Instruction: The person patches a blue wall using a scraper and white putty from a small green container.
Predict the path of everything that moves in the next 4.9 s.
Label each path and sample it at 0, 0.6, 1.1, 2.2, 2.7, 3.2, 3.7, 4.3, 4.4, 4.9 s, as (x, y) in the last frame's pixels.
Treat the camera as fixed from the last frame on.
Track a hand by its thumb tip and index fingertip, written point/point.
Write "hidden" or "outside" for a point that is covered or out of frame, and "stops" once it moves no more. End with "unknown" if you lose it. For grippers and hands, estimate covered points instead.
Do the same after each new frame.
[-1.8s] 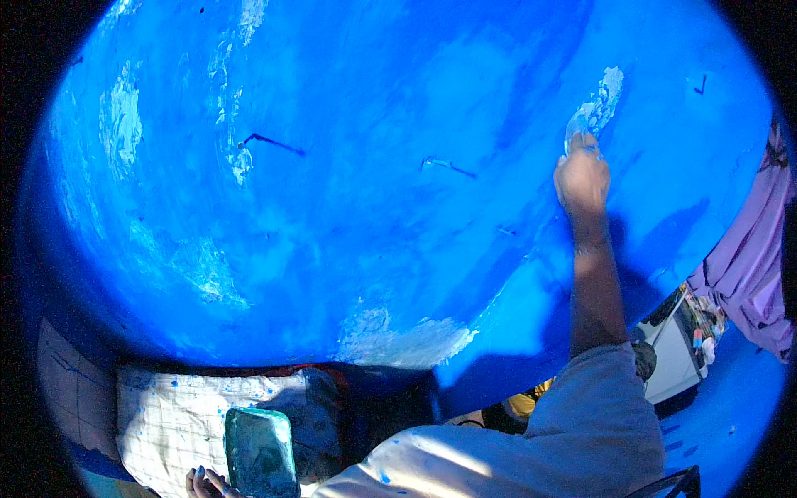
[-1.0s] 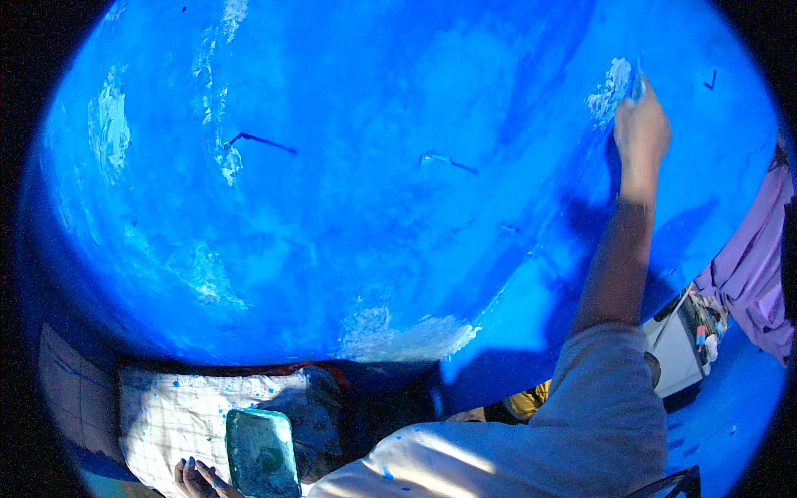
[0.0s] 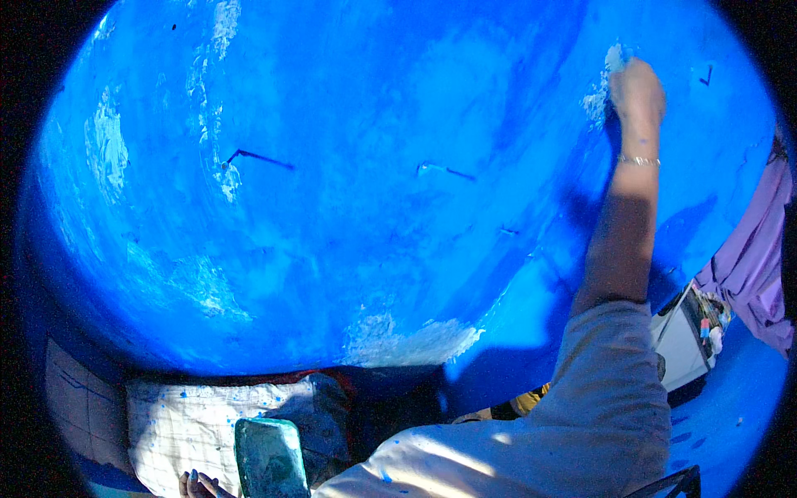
flat putty-covered scraper: (621, 60) (580, 124) (577, 114) (644, 86) (656, 96) (622, 111) (622, 116) (628, 86) (600, 89) (604, 94)
left hand: (201, 477)/(197, 475) (208, 477)/(204, 475) (214, 480)/(208, 473) (206, 484)/(199, 476) (203, 489)/(196, 482) (206, 495)/(199, 490) (209, 497)/(200, 491) outside outside outside/(207, 496)
right hand: (620, 74)/(625, 72) (581, 137)/(588, 116) (574, 144)/(578, 117) (627, 105)/(627, 92) (637, 114)/(638, 107) (613, 129)/(612, 124) (606, 130)/(613, 134) (611, 86)/(625, 83) (587, 99)/(602, 90) (597, 109)/(601, 89)

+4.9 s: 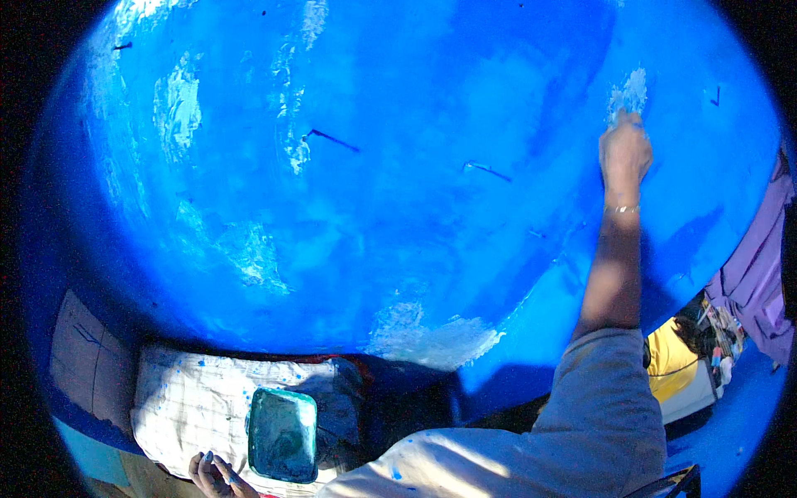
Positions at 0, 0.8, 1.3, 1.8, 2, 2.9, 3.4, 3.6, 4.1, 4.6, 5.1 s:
flat putty-covered scraper: (624, 116) (513, 64) (547, 33) outside (519, 49) outside (522, 40) (416, 154) (215, 364) (216, 415) hidden
left hand: (215, 463)/(210, 458) (214, 496)/(210, 495) (211, 489)/(204, 483) (209, 490)/(202, 484) (208, 487)/(203, 482) (205, 494)/(199, 488) outside/(196, 493) outside/(198, 494) (283, 491)/(213, 493) (301, 491)/(221, 484) (332, 471)/(250, 458)
right hand: (617, 129)/(621, 110) (529, 79)/(518, 56) (560, 20)/(557, 19) outside (514, 63)/(506, 44) (537, 15)/outside (533, 58)/(514, 33) (431, 160)/(390, 135) (223, 367)/(210, 358) (218, 415)/(213, 409) (288, 424)/(293, 423)

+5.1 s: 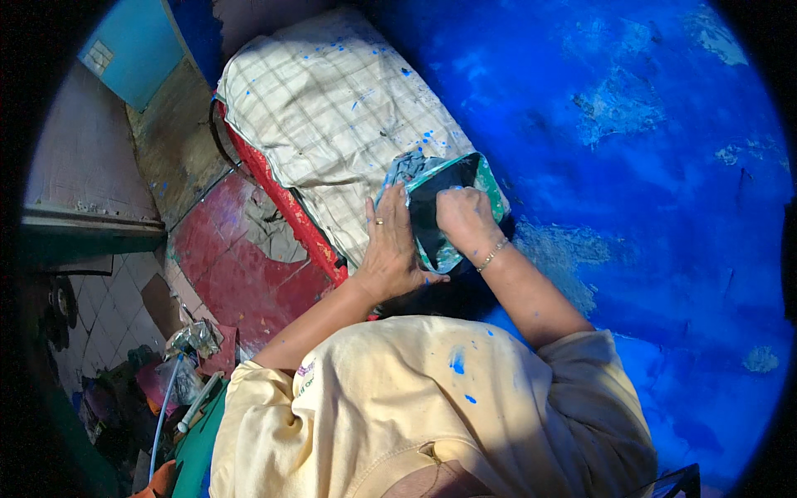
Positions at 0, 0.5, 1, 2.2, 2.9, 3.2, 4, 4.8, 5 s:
flat putty-covered scraper: hidden hidden hidden (523, 202) hidden hidden (569, 224) hidden hidden
left hand: (444, 282)/(402, 191) (442, 274)/(415, 195) (446, 281)/(409, 196) (437, 275)/(408, 198) (444, 279)/(422, 204) (443, 279)/(424, 207) (441, 279)/(404, 204) (448, 277)/(436, 211) (443, 278)/(431, 206)
right hand: (452, 204)/(454, 207) (463, 206)/(462, 205) (458, 195)/(457, 197) (529, 206)/(524, 195) (463, 197)/(464, 200) (451, 206)/(452, 206) (589, 224)/(572, 198) (448, 233)/(446, 236) (454, 217)/(455, 217)

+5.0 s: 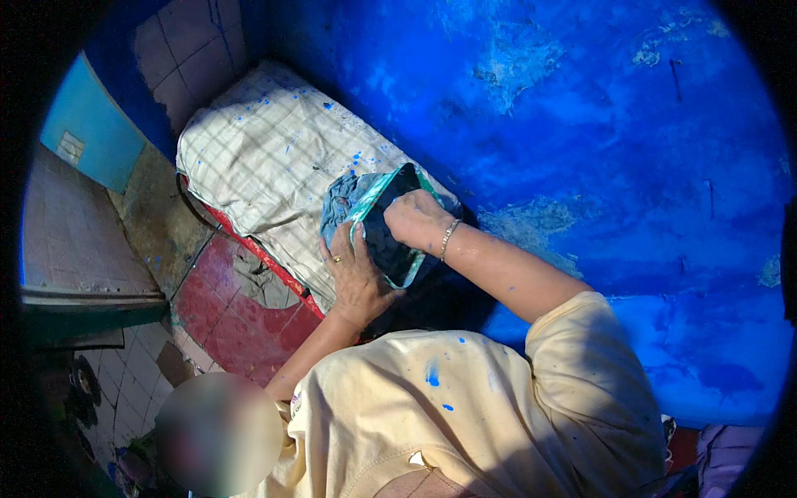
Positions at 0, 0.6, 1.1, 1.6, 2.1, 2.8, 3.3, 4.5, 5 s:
flat putty-covered scraper: hidden (420, 216) (458, 206) (510, 179) (439, 219) (453, 209) (742, 180) hidden hidden
left hand: (402, 288)/(362, 224) (400, 290)/(350, 224) (396, 290)/(347, 228) (395, 287)/(342, 226) (397, 290)/(345, 231) (393, 290)/(338, 229) unknown
right hand: (400, 227)/(403, 227) (411, 217)/(409, 210) (470, 194)/(452, 187) (532, 173)/(503, 150) (444, 221)/(431, 204) (463, 203)/(450, 190) (748, 202)/(750, 166) unknown

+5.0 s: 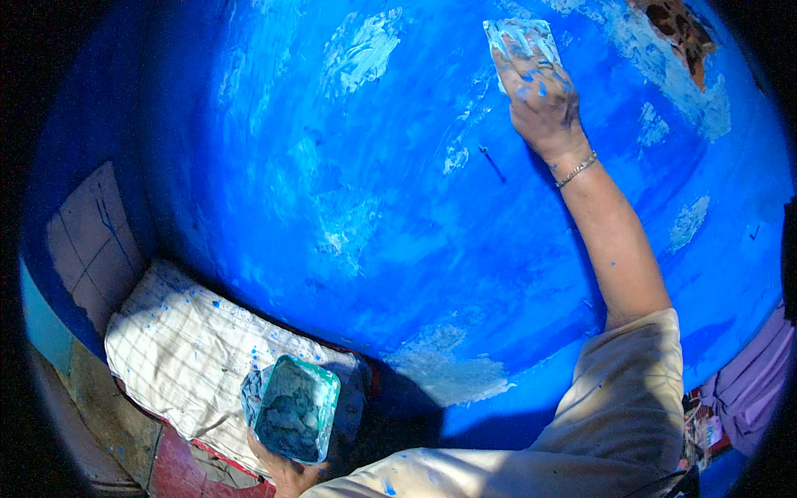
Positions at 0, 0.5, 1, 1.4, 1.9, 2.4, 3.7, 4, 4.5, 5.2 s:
flat putty-covered scraper: (522, 49) (552, 74) (531, 75) (520, 77) (519, 93) (605, 233) hidden (589, 5) outside hidden
right hand: (521, 75)/(496, 47) (556, 93)/(527, 61) (523, 89)/(506, 65) (516, 102)/(493, 77) (518, 115)/(500, 93) (595, 251)/(593, 217) outside (596, 17)/outside outside outside

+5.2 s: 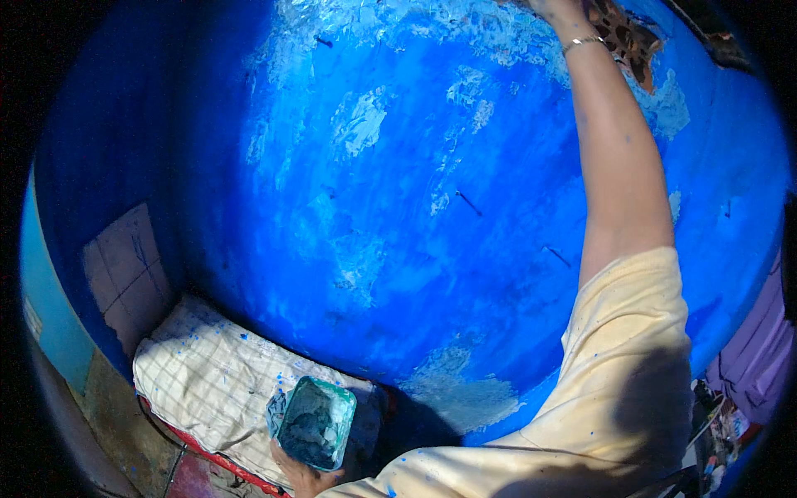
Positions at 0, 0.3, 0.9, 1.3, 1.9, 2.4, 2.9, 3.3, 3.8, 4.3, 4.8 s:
flat putty-covered scraper: hidden hidden hidden (494, 12) hidden hidden (384, 5) hidden hidden hidden hidden
right hand: outside outside outside (507, 15)/(496, 12) outside outside (383, 10)/(386, 13) outside outside (396, 9)/(399, 10) (401, 20)/(404, 18)

